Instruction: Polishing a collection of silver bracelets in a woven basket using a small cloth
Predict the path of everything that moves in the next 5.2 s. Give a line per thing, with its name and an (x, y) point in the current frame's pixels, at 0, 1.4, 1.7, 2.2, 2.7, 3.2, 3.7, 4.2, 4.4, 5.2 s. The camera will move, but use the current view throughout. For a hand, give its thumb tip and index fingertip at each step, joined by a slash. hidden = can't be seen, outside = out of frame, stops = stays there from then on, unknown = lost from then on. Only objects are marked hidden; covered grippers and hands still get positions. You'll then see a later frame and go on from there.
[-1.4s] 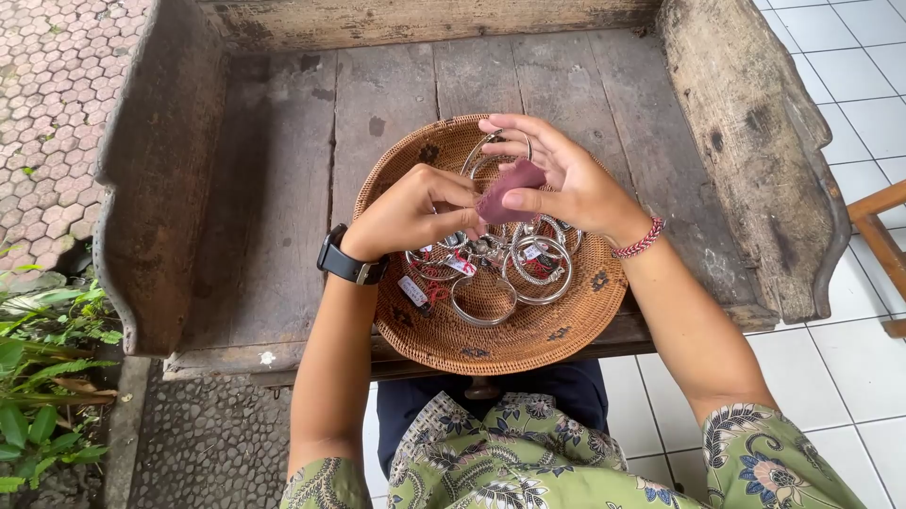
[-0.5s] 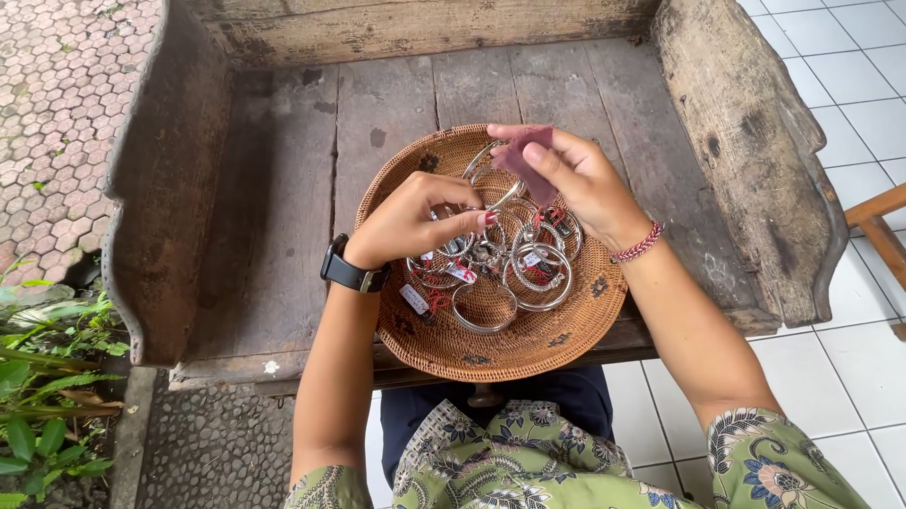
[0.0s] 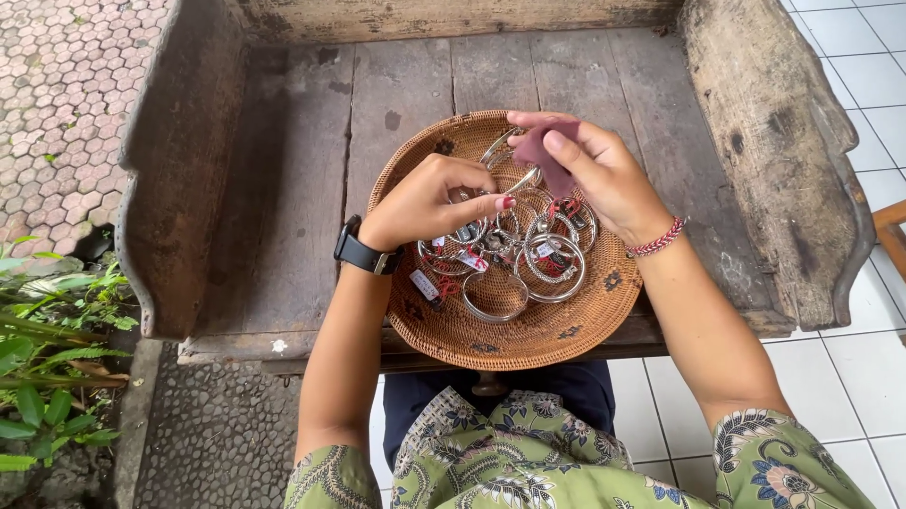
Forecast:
small maroon polishing cloth: (548, 154) (526, 185) (527, 184) (522, 187) (523, 187) (523, 181) (527, 173) (531, 161) (519, 181) (517, 182)
silver bracelet with price tag: (510, 167) (509, 168) (509, 167) (510, 164) (508, 162) (507, 159) (499, 148) (488, 149) (497, 159) (492, 167)
left hand: (512, 206)/(499, 220) (507, 205)/(503, 207) (502, 201)/(495, 205) (497, 200)/(496, 200) (495, 200)/(494, 198) (498, 196)/(489, 200) (496, 180)/(487, 177) (482, 172)/(468, 174) (493, 183)/(482, 190) (485, 164)/(473, 188)
right hand: (548, 134)/(517, 116) (514, 186)/(512, 123) (512, 189)/(510, 131) (504, 198)/(514, 123) (504, 200)/(514, 124) (511, 183)/(516, 120) (516, 178)/(519, 160) (521, 168)/(519, 171) (512, 186)/(526, 176) (508, 186)/(524, 186)

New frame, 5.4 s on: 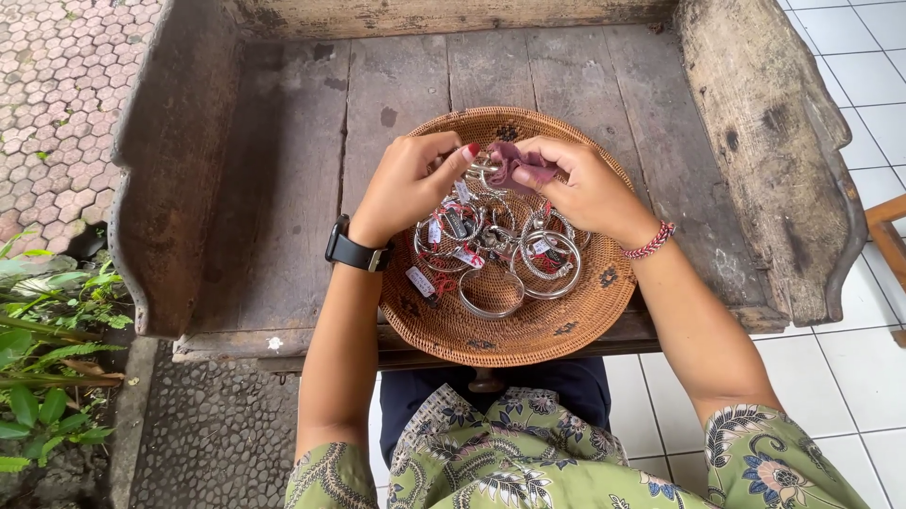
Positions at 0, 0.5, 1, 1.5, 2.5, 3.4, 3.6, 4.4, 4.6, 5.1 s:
small maroon polishing cloth: (521, 165) (518, 175) (520, 186) (524, 178) (520, 194) (560, 188) (531, 194) (520, 189) (519, 186) (542, 176)
silver bracelet with price tag: (484, 167) (482, 179) (492, 178) (493, 178) (491, 187) (503, 184) (500, 187) (494, 183) stops
left hand: (470, 151)/(459, 176) (482, 157)/(466, 182) (493, 178)/(484, 188) (487, 172)/(486, 189) (494, 189)/(493, 206) (474, 176)/(473, 200) (492, 188)/(488, 207) (490, 183)/(482, 198) (485, 179)/(480, 192) (467, 161)/(468, 188)
right hand: (511, 172)/(512, 186) (512, 182)/(515, 196) (504, 190)/(519, 206) (514, 182)/(510, 196) (509, 202)/(510, 204) (537, 184)/(542, 194) (514, 198)/(519, 202) (506, 197)/(511, 199) (507, 191)/(512, 191) (530, 179)/(529, 187)

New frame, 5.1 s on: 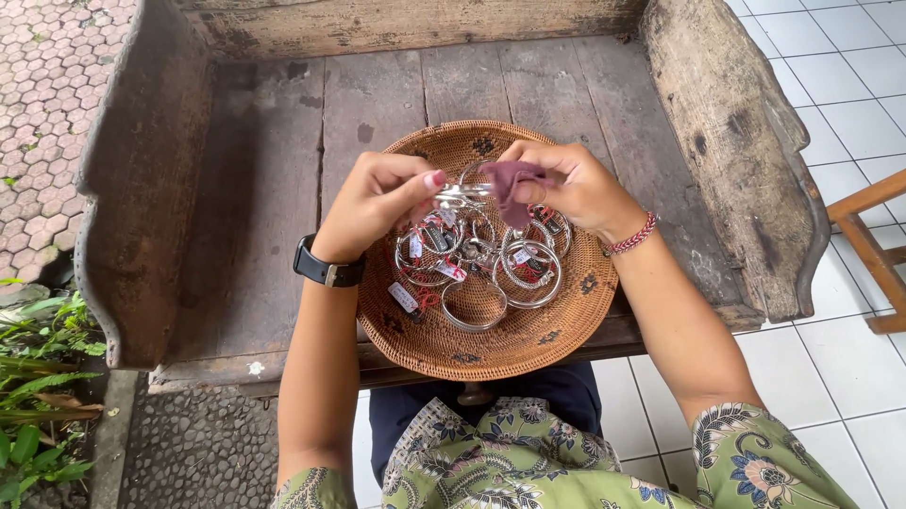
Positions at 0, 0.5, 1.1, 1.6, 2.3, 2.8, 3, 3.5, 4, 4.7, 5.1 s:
small maroon polishing cloth: (515, 188) (494, 204) (518, 197) (521, 189) (500, 244) (491, 236) (488, 236) (499, 222) (496, 194) (482, 219) (487, 225)
silver bracelet with price tag: (464, 194) (467, 198) (472, 198) (479, 185) (465, 216) (461, 208) (461, 214) (467, 196) (457, 182) (446, 208) (449, 210)
left hand: (441, 177)/(443, 202) (467, 194)/(460, 217) (460, 180)/(459, 206) (458, 179)/(451, 211) (455, 169)/(449, 199) (459, 172)/(437, 201) (459, 180)/(445, 205) (459, 193)/(475, 151) (454, 183)/(456, 166) (432, 204)/(458, 190) (450, 216)/(459, 193)
right hand: (504, 192)/(504, 199) (483, 214)/(488, 214) (502, 195)/(503, 204) (520, 198)/(492, 172) (504, 253)/(465, 188) (479, 241)/(467, 204) (483, 251)/(461, 182) (482, 230)/(466, 162) (488, 176)/(484, 187) (483, 225)/(466, 217) (482, 226)/(475, 228)

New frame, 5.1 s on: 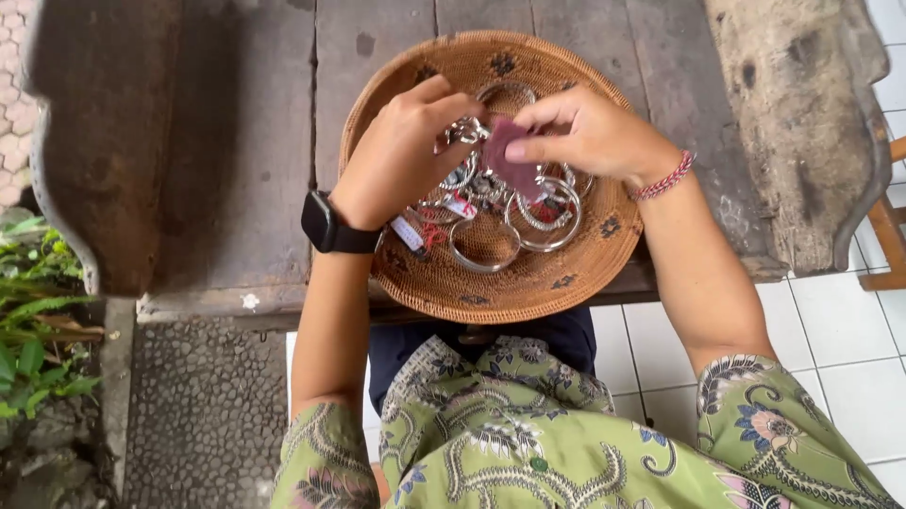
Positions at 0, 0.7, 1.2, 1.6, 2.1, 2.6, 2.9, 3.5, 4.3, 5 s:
small maroon polishing cloth: (511, 156) (551, 142) (550, 129) (544, 158) (521, 132) (547, 145) (542, 141) (557, 157) (525, 174) (528, 163)
silver bracelet with price tag: (467, 136) (502, 124) (494, 141) (490, 158) (482, 138) (498, 142) (496, 143) (501, 156) (490, 165) (490, 155)
left hand: (467, 143)/(480, 115) (488, 148)/(482, 133) (488, 160)/(485, 147) (482, 169)/(483, 159) (473, 149)/(471, 142) (482, 164)/(481, 157) (483, 170)/(478, 171) (472, 168)/(472, 196) (484, 173)/(470, 197) (480, 158)/(497, 155)
right hand: (506, 156)/(495, 158) (531, 113)/(521, 121) (534, 88)/(517, 126) (508, 135)/(502, 88) (521, 111)/(509, 126) (538, 106)/(538, 134) (536, 110)/(534, 136) (545, 126)/(546, 156) (522, 154)/(517, 162) (526, 142)/(523, 154)

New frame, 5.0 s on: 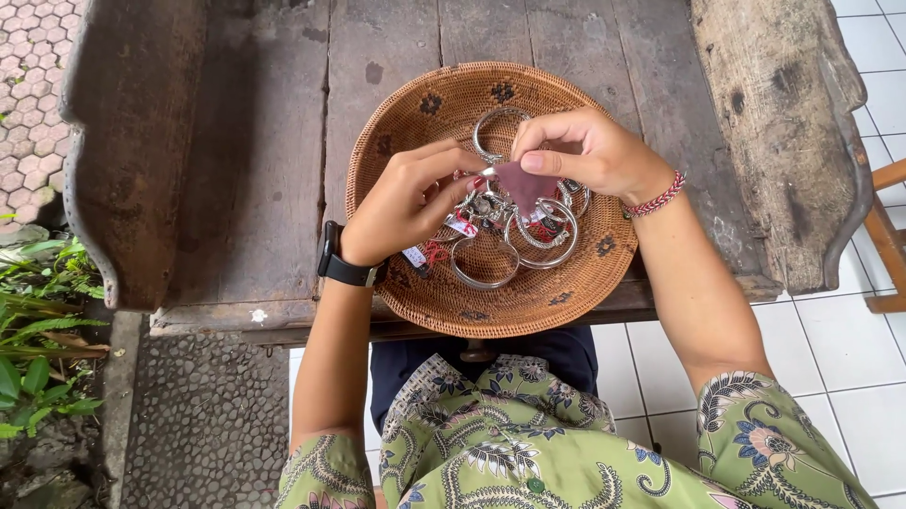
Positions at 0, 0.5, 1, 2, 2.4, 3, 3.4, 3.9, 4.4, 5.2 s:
small maroon polishing cloth: (524, 184) (534, 189) (528, 200) (526, 205) (516, 209) (518, 214) (530, 206) (512, 219) (531, 212) (509, 212)
silver bracelet with price tag: (487, 177) (488, 174) (491, 187) (493, 194) (488, 199) (489, 201) (492, 195) stops
left hand: (478, 180)/(494, 176) (463, 179)/(478, 184) (475, 188)/(489, 193) (482, 195)/(496, 199) (482, 195)/(493, 198) (482, 199)/(495, 203) (474, 199)/(488, 204) (481, 199)/(494, 203) (465, 195)/(474, 207) (479, 192)/(487, 198)
right hand: (522, 165)/(519, 176) (532, 165)/(527, 176) (523, 176)/(519, 189) (516, 184)/(509, 194) (513, 185)/(507, 196) (510, 192)/(506, 204) (522, 185)/(515, 197) (500, 197)/(496, 209) (523, 191)/(518, 201) (503, 191)/(501, 202)

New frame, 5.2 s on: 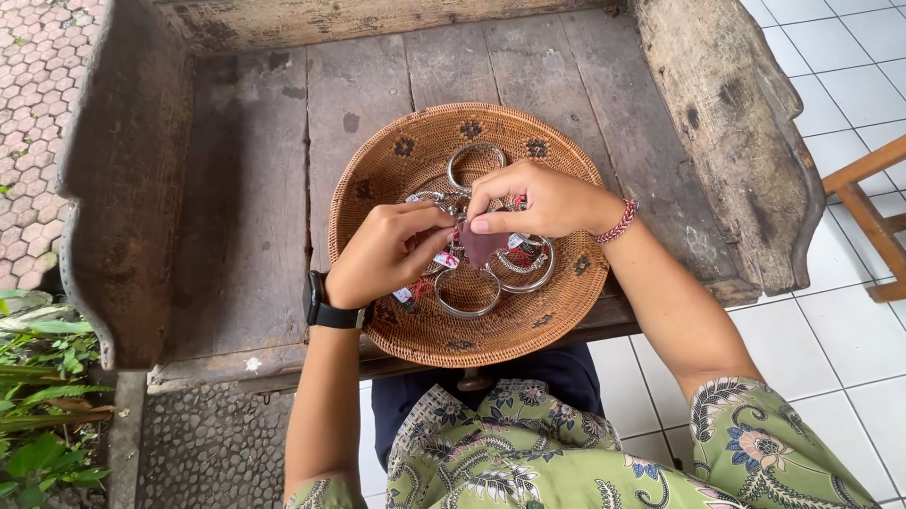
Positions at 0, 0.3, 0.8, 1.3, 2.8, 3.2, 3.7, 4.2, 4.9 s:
small maroon polishing cloth: (481, 245) (497, 217) (508, 217) (500, 239) (505, 243) (499, 246) (524, 241) (498, 253) (498, 257)
silver bracelet with price tag: (457, 230) (453, 206) (456, 209) (459, 231) (467, 230) (468, 235) (469, 237) stops
left hand: (451, 229)/(460, 233) (436, 213)/(447, 205) (439, 214)/(442, 226) (454, 226)/(450, 236) (458, 235)/(452, 246) (464, 234)/(461, 243) (455, 239)/(456, 255) (466, 239)/(459, 249) (462, 242)/(458, 255)
right hand: (473, 226)/(473, 236) (488, 194)/(483, 210) (492, 183)/(484, 203) (482, 217)/(471, 232) (488, 230)/(489, 243) (486, 235)/(483, 246) (506, 220)/(513, 239) (483, 240)/(477, 251) (486, 246)/(481, 255)

